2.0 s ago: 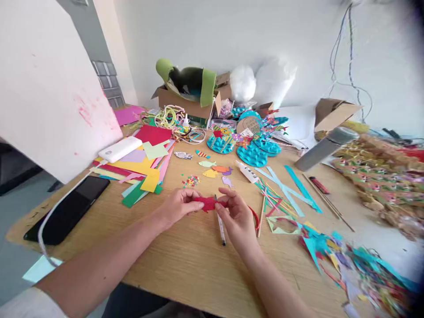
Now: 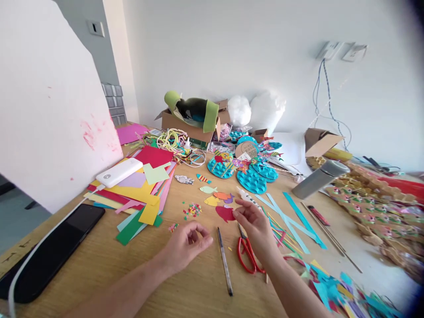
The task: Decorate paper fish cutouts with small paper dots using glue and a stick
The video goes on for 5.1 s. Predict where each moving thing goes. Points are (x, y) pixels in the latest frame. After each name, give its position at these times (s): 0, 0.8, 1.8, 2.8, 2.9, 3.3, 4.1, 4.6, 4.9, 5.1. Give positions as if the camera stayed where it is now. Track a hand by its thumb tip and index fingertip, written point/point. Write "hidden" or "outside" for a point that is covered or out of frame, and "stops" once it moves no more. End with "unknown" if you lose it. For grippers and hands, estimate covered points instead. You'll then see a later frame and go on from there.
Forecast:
red paper fish: (226, 213) (223, 187) (220, 185) stops
darker purple paper fish: (229, 201) (229, 201) (229, 201) (229, 201) (229, 201) (229, 201) (229, 201) (235, 207) (239, 210) (239, 210)
left hand: (213, 238)/(209, 239) (208, 245)/(211, 241) (208, 245)/(212, 243) (207, 240)/(209, 238) (207, 240)/(209, 238) (206, 242)/(210, 241) stops
right hand: (233, 209)/(234, 201) (234, 186)/(227, 186) (233, 186)/(226, 182) (252, 205)/(255, 201) (249, 202)/(253, 198) (250, 201)/(251, 199) (242, 201)/(232, 195) (241, 209)/(239, 208) (245, 212)/(243, 214) (244, 210)/(239, 207)

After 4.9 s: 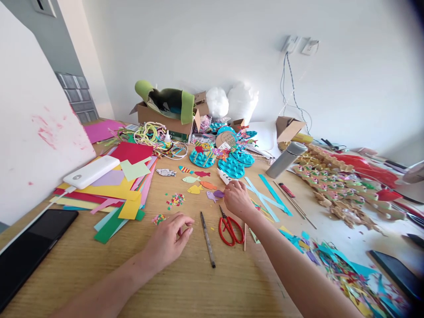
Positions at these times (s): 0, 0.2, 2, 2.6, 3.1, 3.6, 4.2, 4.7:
orange paper fish: (208, 185) (208, 185) hidden (209, 184) (201, 197) (193, 231) (193, 244) (193, 243)
left hand: (189, 228)/(194, 227) (190, 227)/(193, 227) (189, 229)/(193, 229) (190, 229)/(194, 229) (188, 218)/(185, 205) (187, 225)/(191, 212) (183, 232)/(193, 224) (183, 232)/(194, 224)

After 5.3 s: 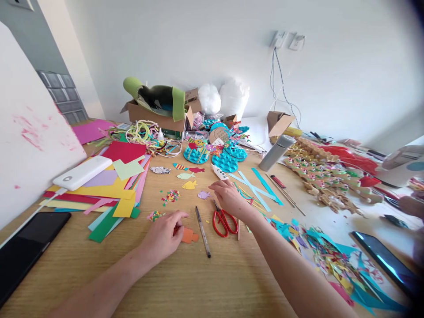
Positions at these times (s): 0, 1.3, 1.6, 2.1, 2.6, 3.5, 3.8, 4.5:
orange paper fish: (188, 235) (189, 234) (189, 233) (187, 219) (187, 216) (191, 215) stops
left hand: (179, 227)/(188, 218) (179, 227)/(189, 217) (179, 227)/(189, 217) (179, 212)/(181, 202) (181, 205)/(183, 202) (187, 213)/(184, 218) (180, 204)/(179, 212) (187, 215)/(184, 217)
right hand: (216, 191)/(208, 189) (189, 182)/(183, 181) (184, 187)/(181, 188) (204, 196)/(200, 194) (196, 214)/(196, 202) (196, 215)/(196, 202) (201, 212)/(202, 197) (201, 213)/(201, 198)

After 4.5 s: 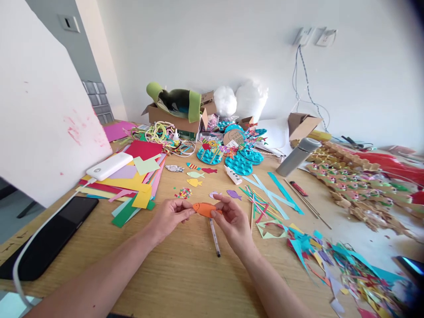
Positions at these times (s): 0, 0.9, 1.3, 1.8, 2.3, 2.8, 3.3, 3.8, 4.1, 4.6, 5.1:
orange paper fish: (205, 209) (201, 212) (200, 210) (201, 213) (202, 213) (216, 201) (196, 202) (192, 198) stops
black and clear pen: (214, 234) (214, 234) (214, 234) (214, 234) (214, 234) (214, 234) (214, 234) (212, 222) (248, 207) (254, 218) hidden
wooden stick: (252, 215) (252, 215) (252, 215) (252, 215) (252, 215) (252, 215) (252, 215) (252, 215) (252, 215) (252, 215) (265, 236)
left hand: (198, 211)/(196, 213) (200, 212)/(191, 221) (198, 208)/(194, 215) (200, 212)/(193, 221) (198, 210)/(195, 215) (185, 192)/(187, 215) (195, 205)/(190, 210) (191, 202)/(186, 206) stops
right hand: (212, 210)/(213, 196) (208, 213)/(209, 200) (210, 210)/(211, 199) (208, 212)/(209, 199) (209, 211)/(210, 198) (225, 201)/(226, 189) (220, 206)/(216, 205) (218, 225)/(219, 232) (249, 207)/(250, 214) (255, 218)/(253, 218) (265, 220)/(260, 219)

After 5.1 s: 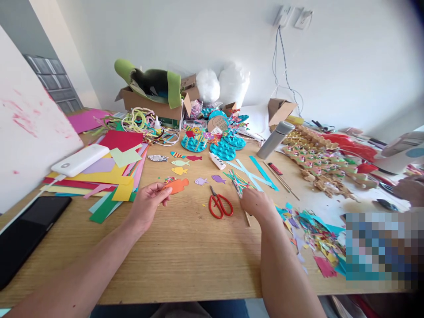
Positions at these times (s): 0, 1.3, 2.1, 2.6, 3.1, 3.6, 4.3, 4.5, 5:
orange paper fish: (177, 185) (178, 188) (185, 199) (186, 200) (185, 197) (181, 192) stops
wooden stick: (244, 212) (234, 203) stops
left hand: (174, 189)/(170, 194) (175, 190)/(172, 195) (182, 196)/(179, 202) (184, 201)/(180, 205) (182, 200)/(179, 204) (179, 195)/(175, 199) stops
right hand: (246, 199)/(242, 199) (196, 192)/(195, 183) (191, 196)/(194, 202) (191, 196)/(194, 203) (198, 193)/(194, 198) (208, 215)/(199, 223) (203, 217)/(203, 221) (204, 219)/(204, 223) (200, 227)/(197, 228)

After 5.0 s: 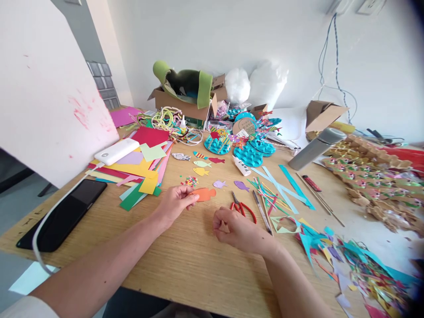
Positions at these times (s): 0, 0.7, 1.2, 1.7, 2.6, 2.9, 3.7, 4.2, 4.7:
orange paper fish: (203, 194) (203, 194) (207, 198) (208, 203) (203, 193) (206, 196) (206, 214) stops
red-handled scissors: (241, 208) (241, 208) (241, 208) (241, 208) (237, 205) (245, 214) (248, 221) (247, 220) (249, 217)
left hand: (202, 196)/(197, 201) (202, 196)/(199, 200) (205, 201)/(199, 206) (206, 203)/(201, 206) (198, 195)/(195, 198) (200, 197)/(196, 202) (196, 212)/(197, 218) (196, 209)/(201, 207) (209, 225)/(210, 230)
right hand: (219, 234)/(217, 234) (210, 233)/(205, 229) (215, 204)/(216, 206) (217, 201)/(220, 210) (238, 205)/(240, 212) (246, 212)/(251, 219) (252, 219)/(255, 225) (250, 217)/(254, 226) (245, 171)/(247, 171)

